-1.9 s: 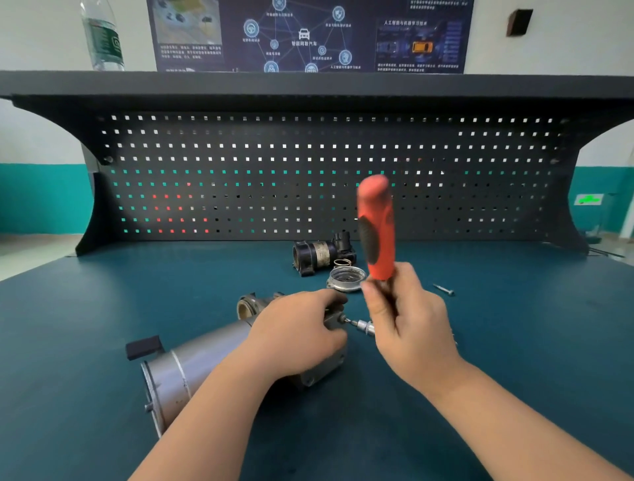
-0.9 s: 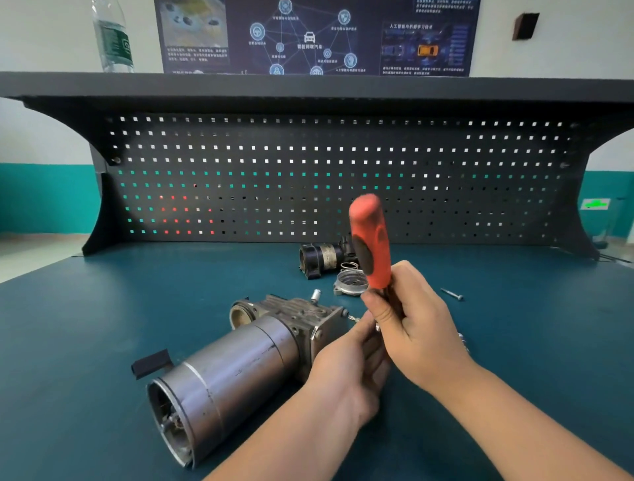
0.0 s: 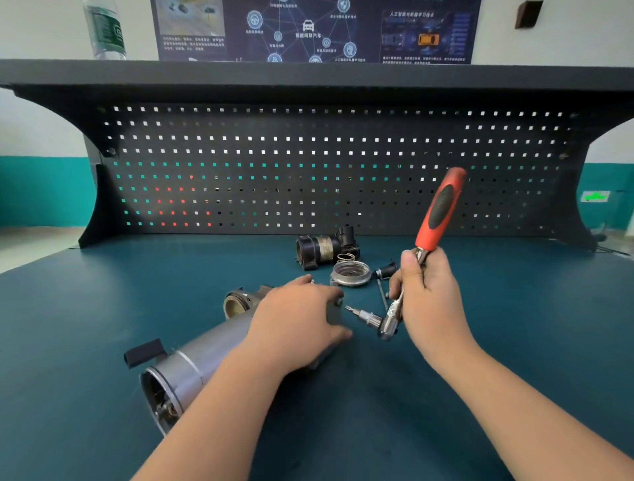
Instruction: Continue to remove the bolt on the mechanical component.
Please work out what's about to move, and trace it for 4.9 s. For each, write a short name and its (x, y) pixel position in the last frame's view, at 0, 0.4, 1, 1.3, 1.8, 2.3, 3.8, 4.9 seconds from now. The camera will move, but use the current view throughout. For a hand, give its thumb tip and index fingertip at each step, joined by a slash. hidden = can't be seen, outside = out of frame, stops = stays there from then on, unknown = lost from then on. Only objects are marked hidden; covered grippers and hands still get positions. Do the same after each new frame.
red-handled ratchet wrench: (424, 250) (417, 252) (424, 248) (421, 249) (412, 252) (398, 243) (414, 247) (420, 272)
left hand: (352, 325)/(344, 290) (348, 314)/(355, 301) (355, 316)/(352, 291) (346, 312)/(351, 285) (370, 335)/(381, 305) (360, 325)/(373, 319) (368, 328)/(382, 316) (370, 326)/(390, 309)
right hand: (404, 249)/(402, 267) (400, 250)/(398, 270) (407, 247)/(404, 266) (402, 248)/(401, 267) (395, 251)/(400, 269) (380, 246)/(387, 263) (392, 248)/(401, 270) (403, 268)/(402, 286)

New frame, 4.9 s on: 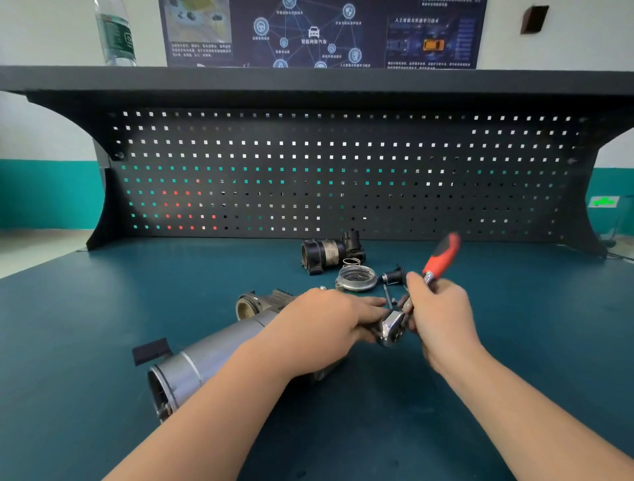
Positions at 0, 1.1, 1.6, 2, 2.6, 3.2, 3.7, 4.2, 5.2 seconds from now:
red-handled ratchet wrench: (428, 278) (381, 268) (429, 266) (431, 264) (393, 254) (394, 249) (424, 297) (434, 285) (420, 251)
left hand: (378, 333)/(398, 315) (366, 334)/(369, 336) (377, 339)/(394, 320) (374, 334)/(386, 320) (372, 334)/(377, 330) (375, 334)/(385, 321) (379, 330)/(389, 307) (373, 327)/(387, 312) (381, 333)/(392, 324)
right hand: (411, 274)/(410, 292) (358, 280)/(374, 288) (411, 257)/(408, 275) (410, 259)/(408, 275) (373, 262)/(384, 277) (377, 264)/(384, 276) (412, 285)/(405, 295) (420, 276)/(412, 287) (401, 254)/(401, 269)

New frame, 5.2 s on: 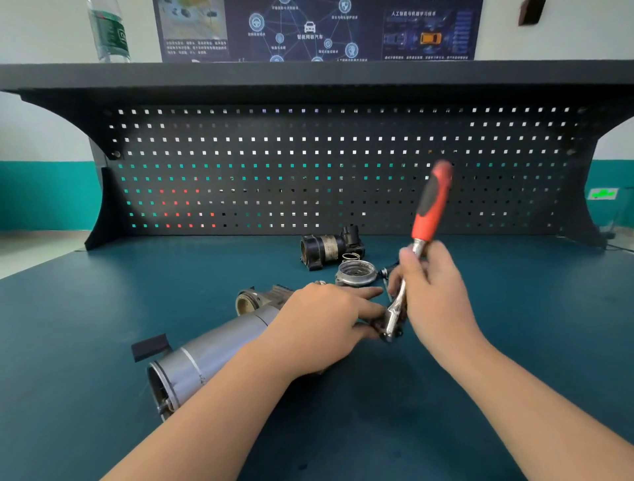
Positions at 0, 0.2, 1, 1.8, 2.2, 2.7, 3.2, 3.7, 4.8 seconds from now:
red-handled ratchet wrench: (419, 243) (376, 253) (430, 258) (422, 300) (360, 275) (431, 265) (431, 286) (368, 258) (429, 267)
left hand: (381, 326)/(392, 316) (371, 325)/(372, 320) (377, 318)/(385, 309) (381, 319)/(384, 304) (368, 315)/(356, 323) (381, 323)/(396, 299) (375, 321)/(386, 294) (355, 300)/(350, 305) (357, 313)/(370, 286)
right hand: (401, 246)/(400, 261) (363, 272)/(371, 273) (415, 257)/(413, 268) (412, 286)/(406, 297) (357, 292)/(356, 282) (418, 259)/(411, 271) (423, 270)/(415, 280) (358, 278)/(366, 276) (418, 260)/(408, 272)

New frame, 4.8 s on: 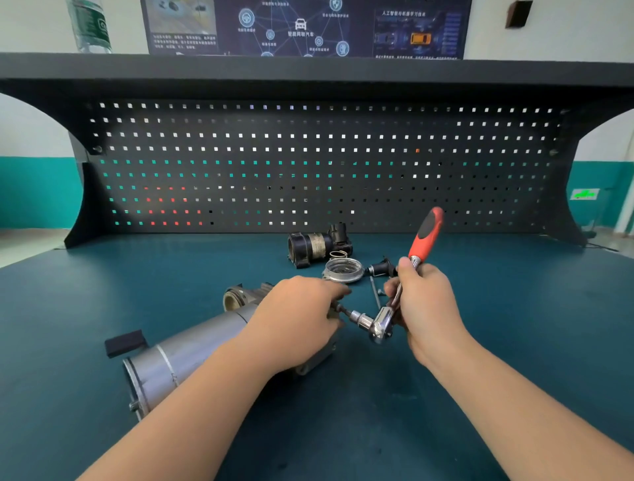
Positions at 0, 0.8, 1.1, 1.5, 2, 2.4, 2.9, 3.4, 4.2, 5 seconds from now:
red-handled ratchet wrench: (413, 264) (368, 244) (398, 245) (413, 241) (407, 237) (405, 238) (413, 239) (363, 264) (411, 264) (404, 286)
metal compressor with cylindrical motor: (225, 338) (230, 351) (230, 348) (234, 348) (234, 350) (234, 350) (234, 350) (228, 349) stops
short silver bolt: (337, 307) (328, 301) (332, 307) (332, 307) (332, 307) (332, 307) (334, 311) (325, 302) (332, 298) (332, 297)
left hand: (341, 310)/(354, 283) (373, 298)/(381, 304) (375, 311)/(377, 328) (374, 308)/(392, 356) (379, 302)/(407, 333) (380, 308)/(404, 333) (382, 306)/(402, 326) (373, 299)/(386, 315) (370, 299)/(379, 311) (368, 304)/(378, 313)
right hand: (402, 257)/(392, 269) (356, 262)/(353, 269) (386, 248)/(379, 264) (401, 242)/(393, 262) (396, 244)/(390, 264) (394, 246)/(390, 267) (399, 243)/(395, 265) (351, 273)/(352, 268) (403, 257)/(393, 269) (396, 275)/(387, 285)

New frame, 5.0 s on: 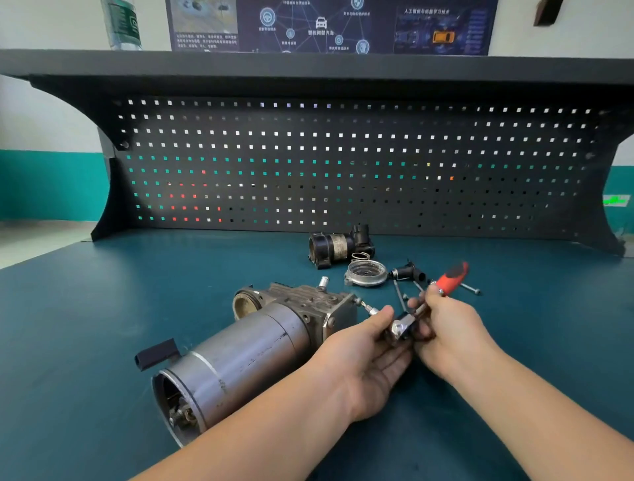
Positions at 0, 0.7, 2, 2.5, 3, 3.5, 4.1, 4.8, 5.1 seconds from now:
red-handled ratchet wrench: (436, 293) (453, 277) (443, 253) (445, 253) (410, 238) (396, 250) (426, 241) (438, 266) (446, 266)
metal compressor with cylindrical motor: (256, 353) (256, 353) (253, 346) (249, 342) stops
short silver bolt: (358, 300) (358, 301) hidden (365, 306) hidden hidden hidden (361, 307) (370, 313)
left hand: (400, 310)/(411, 320) (401, 303)/(418, 326) (366, 300)/(368, 292) (365, 307)/(376, 290) (390, 310)/(390, 304) (380, 311)/(372, 316) (391, 320)/(391, 312) (354, 304)/(359, 293) (375, 308)/(370, 304)
right hand: (427, 281)/(418, 290) (449, 267)/(442, 274) (432, 251)/(421, 268) (432, 251)/(423, 268) (395, 251)/(399, 266) (384, 265)/(381, 269) (408, 247)/(408, 262) (429, 260)/(416, 276) (436, 262)/(424, 278)

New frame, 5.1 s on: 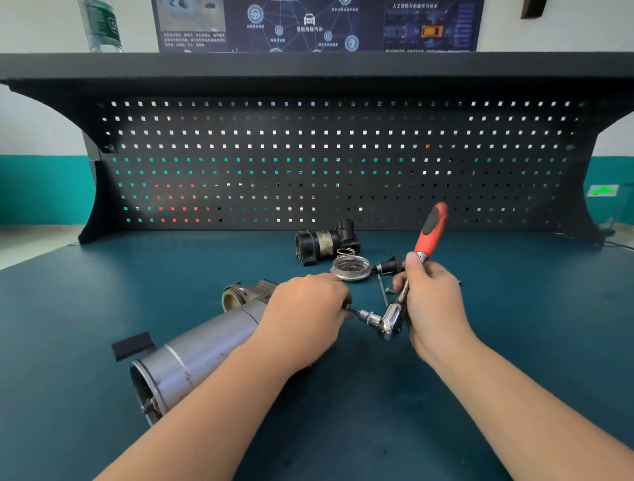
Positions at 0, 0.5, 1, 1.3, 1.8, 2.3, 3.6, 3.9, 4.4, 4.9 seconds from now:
red-handled ratchet wrench: (420, 259) (516, 250) (488, 263) (392, 268) (392, 269) (381, 245) (343, 241) (388, 296) (384, 249) (387, 257)
metal compressor with cylindrical motor: (229, 337) (228, 328) (228, 328) (247, 347) (229, 345) (228, 332) stops
short silver bolt: (347, 306) (361, 302) (372, 298) stops
left hand: (352, 301)/(348, 297) (362, 267)/(354, 262) (381, 267)/(359, 273) (313, 298)/(335, 294) (308, 328)/(323, 292) (329, 349)/(349, 338) (337, 337)/(351, 323) (340, 335)/(356, 310) (339, 337)/(357, 320) (339, 340)/(361, 316)
right hand: (411, 255)/(399, 270) (512, 241)/(503, 246) (479, 255)/(466, 263) (380, 261)/(373, 277) (378, 262)/(369, 281) (364, 247)/(361, 269) (327, 257)/(329, 267) (375, 279)/(371, 287) (373, 246)/(366, 267) (374, 248)/(367, 266)

